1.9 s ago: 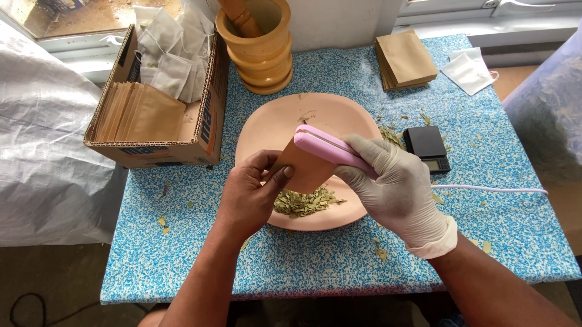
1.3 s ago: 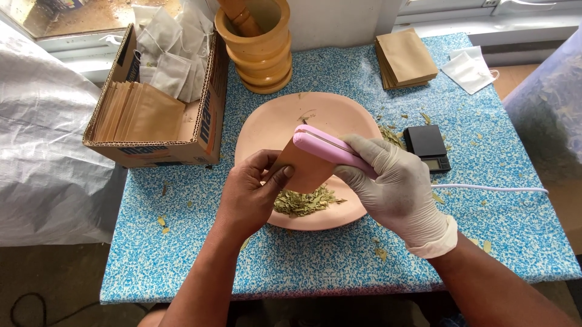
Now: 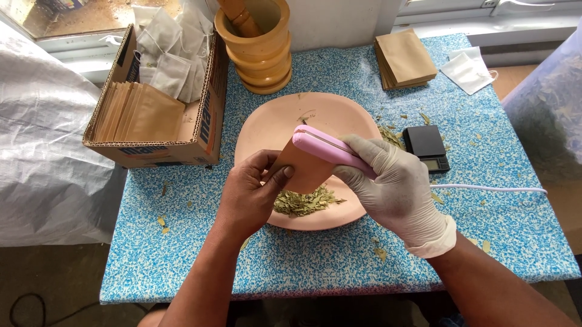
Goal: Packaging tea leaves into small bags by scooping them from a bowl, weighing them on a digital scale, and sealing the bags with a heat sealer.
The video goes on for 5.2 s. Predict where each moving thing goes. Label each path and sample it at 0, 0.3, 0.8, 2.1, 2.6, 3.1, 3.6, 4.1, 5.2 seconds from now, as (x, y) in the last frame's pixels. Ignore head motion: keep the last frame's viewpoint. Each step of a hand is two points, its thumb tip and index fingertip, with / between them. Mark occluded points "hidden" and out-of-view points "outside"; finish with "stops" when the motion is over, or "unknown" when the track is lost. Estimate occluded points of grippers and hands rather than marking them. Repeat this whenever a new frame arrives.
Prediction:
pink heat sealer: (340, 153) (340, 153) (341, 154) (340, 154) (337, 156) (336, 158) (410, 98) (485, 106) (493, 121)
left hand: (289, 169)/(293, 161) (290, 169)/(293, 162) (290, 169)/(293, 161) (288, 167)/(293, 160) (290, 168)/(294, 159) (290, 169)/(295, 159) (285, 165)/(289, 155) (290, 168)/(291, 161) (285, 166)/(280, 162)
right hand: (334, 169)/(342, 142) (333, 170)/(343, 141) (333, 169)/(342, 142) (333, 170)/(342, 142) (331, 174)/(339, 144) (329, 176)/(337, 146) (397, 119)/(404, 88) (465, 113)/(487, 111) (402, 126)/(415, 99)

